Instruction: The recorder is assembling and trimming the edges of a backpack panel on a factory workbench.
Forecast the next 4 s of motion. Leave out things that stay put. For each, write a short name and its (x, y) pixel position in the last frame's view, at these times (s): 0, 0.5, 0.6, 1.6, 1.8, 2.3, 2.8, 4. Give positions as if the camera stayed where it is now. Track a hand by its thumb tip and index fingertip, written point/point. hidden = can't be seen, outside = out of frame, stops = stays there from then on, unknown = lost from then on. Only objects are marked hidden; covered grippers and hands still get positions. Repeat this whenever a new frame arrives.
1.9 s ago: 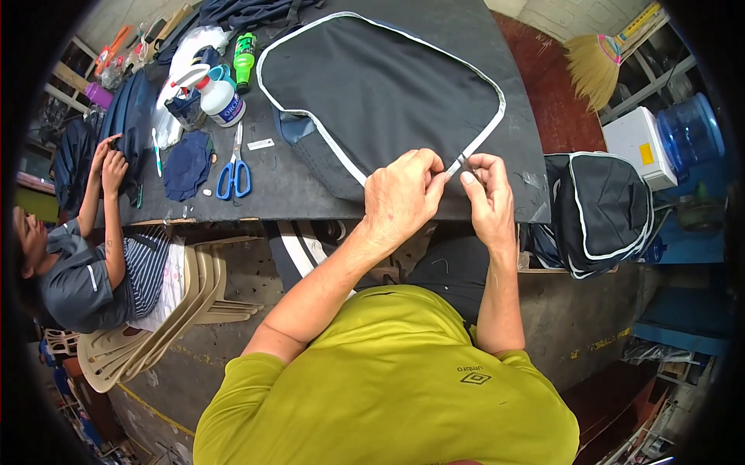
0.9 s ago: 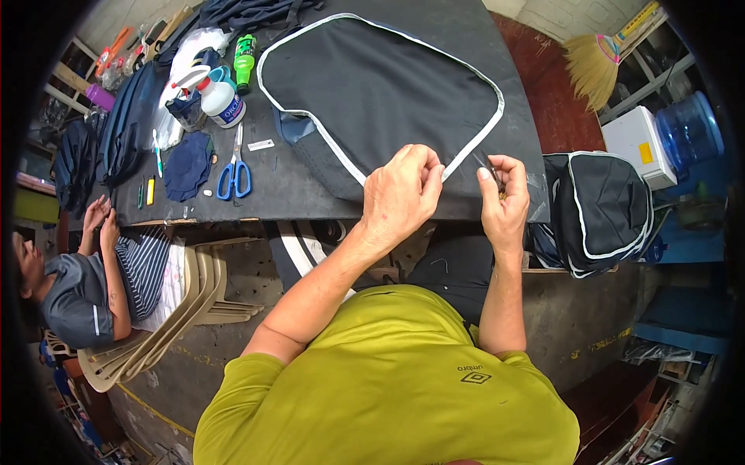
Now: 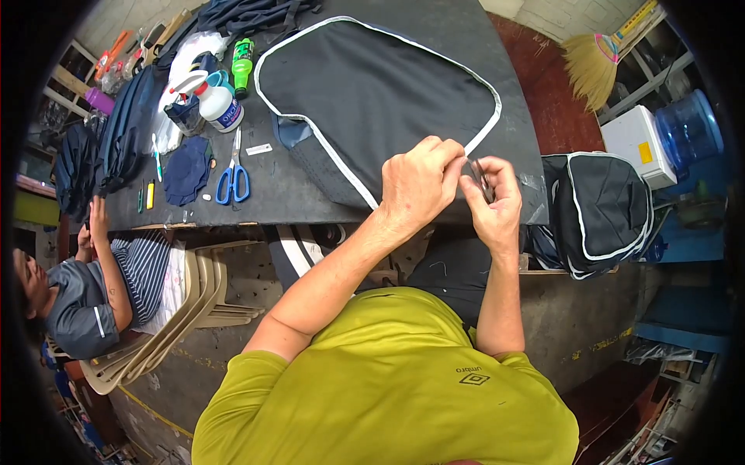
small black thread snips: (481, 179) (482, 169) (479, 171) (474, 168) (469, 166) (459, 183) (472, 161) (472, 165)
left hand: (456, 161)/(455, 154) (450, 161)/(447, 160) (449, 162)/(447, 160) (432, 156)/(430, 159) (432, 157)/(430, 162) (432, 164)/(430, 165) (433, 159)/(431, 164) (437, 163)/(435, 158)
right hand: (467, 175)/(472, 170) (472, 168)/(487, 159) (469, 172)/(483, 162) (456, 164)/(455, 163) (460, 167)/(462, 166) (450, 182)/(462, 172) (457, 160)/(456, 159) (456, 164)/(451, 164)

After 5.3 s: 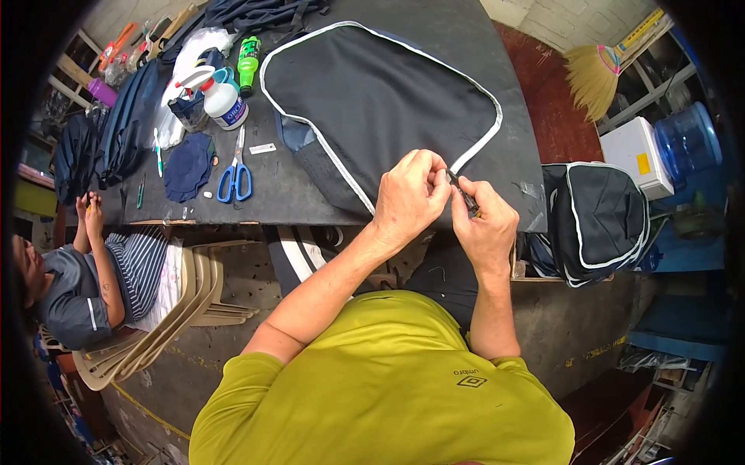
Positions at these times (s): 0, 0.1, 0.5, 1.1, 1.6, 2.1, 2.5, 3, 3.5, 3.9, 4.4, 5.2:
small black thread snips: (463, 192) (464, 191) (495, 145) (495, 165) (489, 168) (505, 146) (497, 146) (496, 173) (489, 169) (507, 155) (502, 156) (499, 184)
left hand: (440, 172)/(436, 168) (440, 171)/(436, 167) (464, 144)/(464, 133) (463, 145)/(463, 142) (467, 155)/(466, 156) (471, 137)/(471, 134) (473, 146)/(468, 146) (467, 149)/(464, 153) (470, 153)/(467, 156) (465, 149)/(462, 154) (486, 176)/(481, 179) (425, 215)/(424, 196)
right hand: (456, 191)/(464, 181) (458, 188)/(468, 177) (480, 143)/(474, 148) (483, 158)/(493, 157) (481, 165)/(493, 158) (490, 139)/(488, 137) (486, 143)/(479, 145) (485, 170)/(498, 155) (482, 166)/(491, 154) (495, 155)/(500, 149) (488, 145)/(483, 152) (464, 187)/(468, 193)

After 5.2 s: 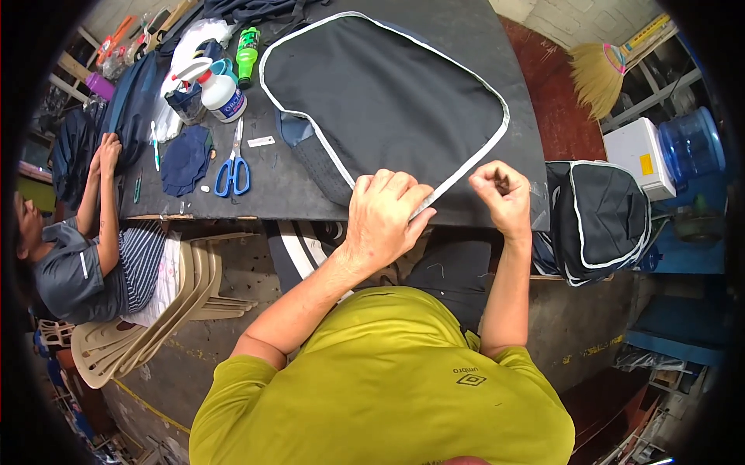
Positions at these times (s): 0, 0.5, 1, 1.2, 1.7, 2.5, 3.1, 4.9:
black backpack panel with white edge binding: (383, 107) (375, 110) (395, 108) (396, 118) (398, 120) (395, 127) (392, 131) (463, 88)
small black thread snips: (502, 181) (555, 171) (530, 172) (521, 173) hidden hidden hidden hidden
left hand: (425, 211)/(425, 192) (346, 208)/(329, 221) (355, 183)/(343, 197) (340, 173)/(318, 194) (335, 66)/(327, 72) (323, 199)/(317, 191) (346, 227)/(360, 216) (393, 36)/(408, 37)
right hand: (466, 183)/(470, 189) (529, 148)/(541, 177) (516, 132)/(523, 144) (503, 162)/(511, 175) (496, 162)/(505, 177) (517, 163)/(510, 174) (477, 204)/(476, 197) (516, 169)/(549, 174)

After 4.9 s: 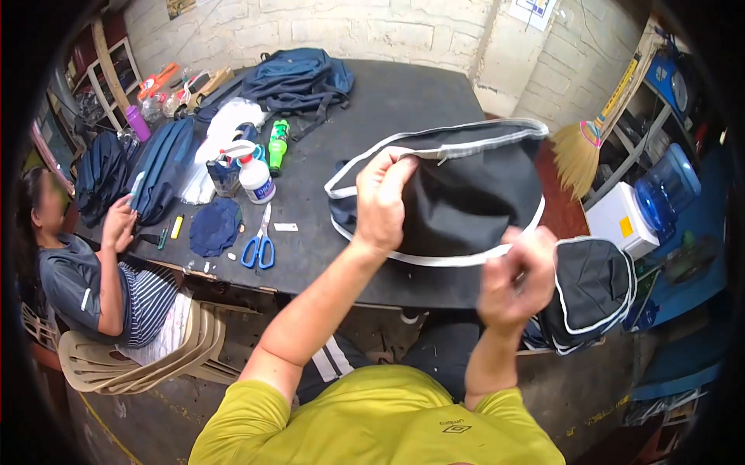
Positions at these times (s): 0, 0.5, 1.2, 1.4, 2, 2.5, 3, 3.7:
black backpack panel with white edge binding: (448, 193) (403, 228) (398, 227) (397, 227) (391, 226) (387, 227) (455, 185) (433, 206)
small black thread snips: hidden (430, 223) (429, 240) (428, 243) (412, 257) (424, 264) (460, 282) (501, 301)
left hand: (402, 154)/(412, 155) (357, 212)/(360, 202) (370, 248)/(366, 245) (376, 249)/(372, 247) (387, 265)/(384, 260) (374, 265)/(374, 269) (290, 210)/(277, 199) (306, 180)/(321, 176)
right hand: (481, 246)/(505, 246) (405, 228)/(405, 234) (403, 237)/(408, 243) (405, 242)/(411, 235) (421, 264)/(422, 251) (413, 261)/(419, 246) (562, 191)/(557, 183) (478, 281)/(496, 286)

